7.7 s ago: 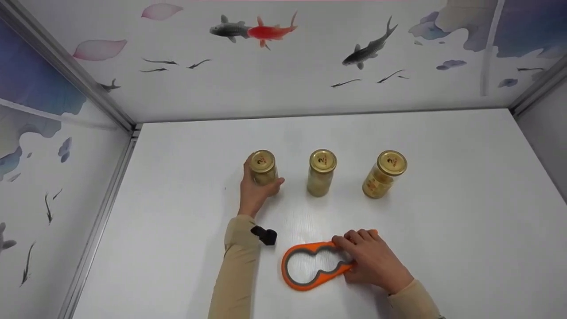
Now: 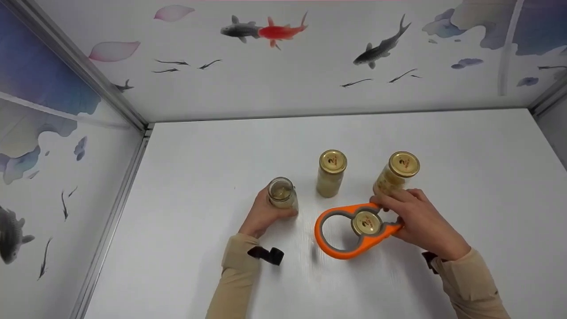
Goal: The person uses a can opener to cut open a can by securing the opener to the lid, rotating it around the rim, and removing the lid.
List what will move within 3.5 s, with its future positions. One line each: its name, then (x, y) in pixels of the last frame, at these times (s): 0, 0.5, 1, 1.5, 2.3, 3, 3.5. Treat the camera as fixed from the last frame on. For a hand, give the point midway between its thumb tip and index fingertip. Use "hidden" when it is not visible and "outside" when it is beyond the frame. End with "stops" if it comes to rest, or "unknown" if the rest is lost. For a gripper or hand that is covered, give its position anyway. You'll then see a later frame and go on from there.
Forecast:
orange and gray jar opener: (361, 227) (368, 228) (369, 231) (368, 232) (367, 236) (366, 237) (359, 240)
small glass jar: (283, 198) (272, 184) (264, 178) (263, 174) stops
gold metal jar lid: (366, 223) (373, 226) (374, 227) (372, 230) (370, 235) (369, 235) (361, 238)
left hand: (297, 200) (284, 186) (279, 181) (276, 173) (267, 167) (254, 191) (267, 202)
right hand: (381, 219) (388, 222) (388, 224) (388, 227) (387, 232) (384, 234) (375, 236)

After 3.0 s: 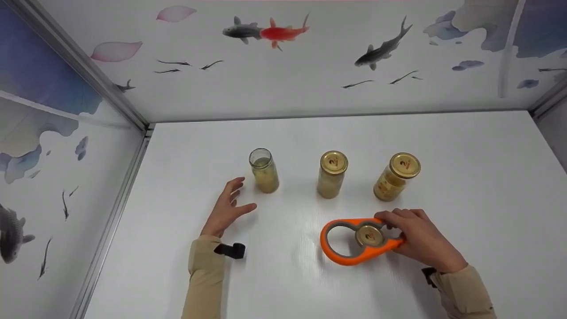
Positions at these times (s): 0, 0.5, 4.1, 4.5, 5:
orange and gray jar opener: (367, 237) (360, 241) (324, 224) (329, 222) (342, 222)
gold metal jar lid: (369, 236) (361, 239) (327, 222) (324, 222) (308, 220)
left hand: (255, 192) (267, 203) (334, 214) (328, 218) (315, 218)
right hand: (385, 235) (376, 237) (343, 219) (348, 220) (364, 222)

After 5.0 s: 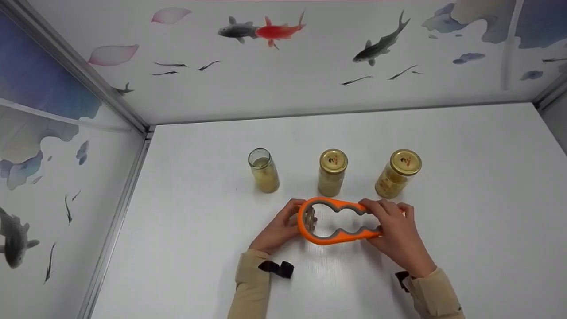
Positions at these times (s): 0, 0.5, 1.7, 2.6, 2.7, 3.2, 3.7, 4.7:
orange and gray jar opener: (343, 221) (349, 222) (352, 225) (352, 230) (353, 230) (354, 231) (357, 232) (361, 237)
gold metal jar lid: (309, 219) (296, 217) (267, 207) (271, 209) (271, 209) (271, 210) (269, 210) (265, 209)
left hand: (316, 217) (303, 217) (277, 207) (278, 211) (278, 211) (280, 212) (287, 209) (323, 192)
right hand: (365, 220) (372, 222) (374, 227) (374, 230) (375, 230) (377, 232) (378, 233) (384, 239)

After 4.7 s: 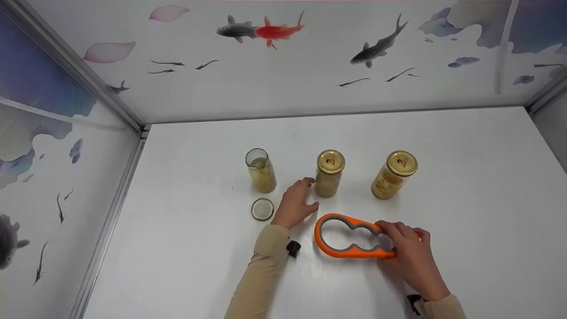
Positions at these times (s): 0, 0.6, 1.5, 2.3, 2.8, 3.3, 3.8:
orange and gray jar opener: (357, 237) (359, 240) (362, 241) (367, 237) (363, 221) (346, 207) (336, 203)
small glass jar: (329, 179) (328, 178) (328, 178) (321, 187) (319, 196) (325, 205) (332, 217)
gold metal jar lid: (330, 161) (331, 161) (330, 163) (323, 173) (322, 182) (329, 191) (337, 202)
left hand: (320, 192) (330, 179) (336, 177) (331, 187) (330, 194) unknown
right hand: (380, 239) (382, 243) (385, 244) (393, 241) (390, 223) (376, 206) (366, 200)

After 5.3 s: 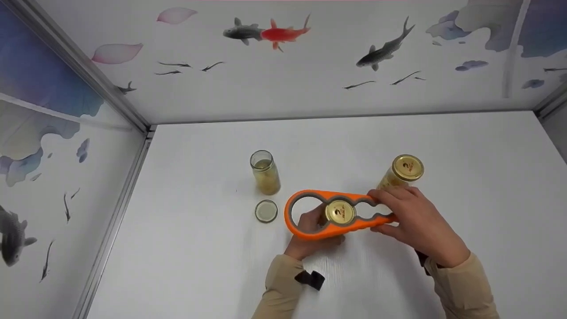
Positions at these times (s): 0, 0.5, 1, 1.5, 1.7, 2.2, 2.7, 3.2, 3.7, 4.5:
orange and gray jar opener: (338, 213) (339, 216) (340, 223) (337, 225) (337, 228) (343, 229) (349, 239) (350, 246) (351, 249) (367, 251)
small glass jar: (336, 227) (338, 230) (334, 233) (332, 234) (331, 235) (329, 229) (327, 208) (323, 196) (318, 182) (323, 175)
gold metal jar lid: (340, 212) (342, 215) (342, 220) (340, 222) (339, 226) (348, 224) (354, 236) (354, 243) (354, 248) (370, 249)
right hand: (375, 215) (379, 208) (379, 204) (376, 199) (374, 200) (382, 202) (389, 215) (387, 228) (387, 238) (402, 243)

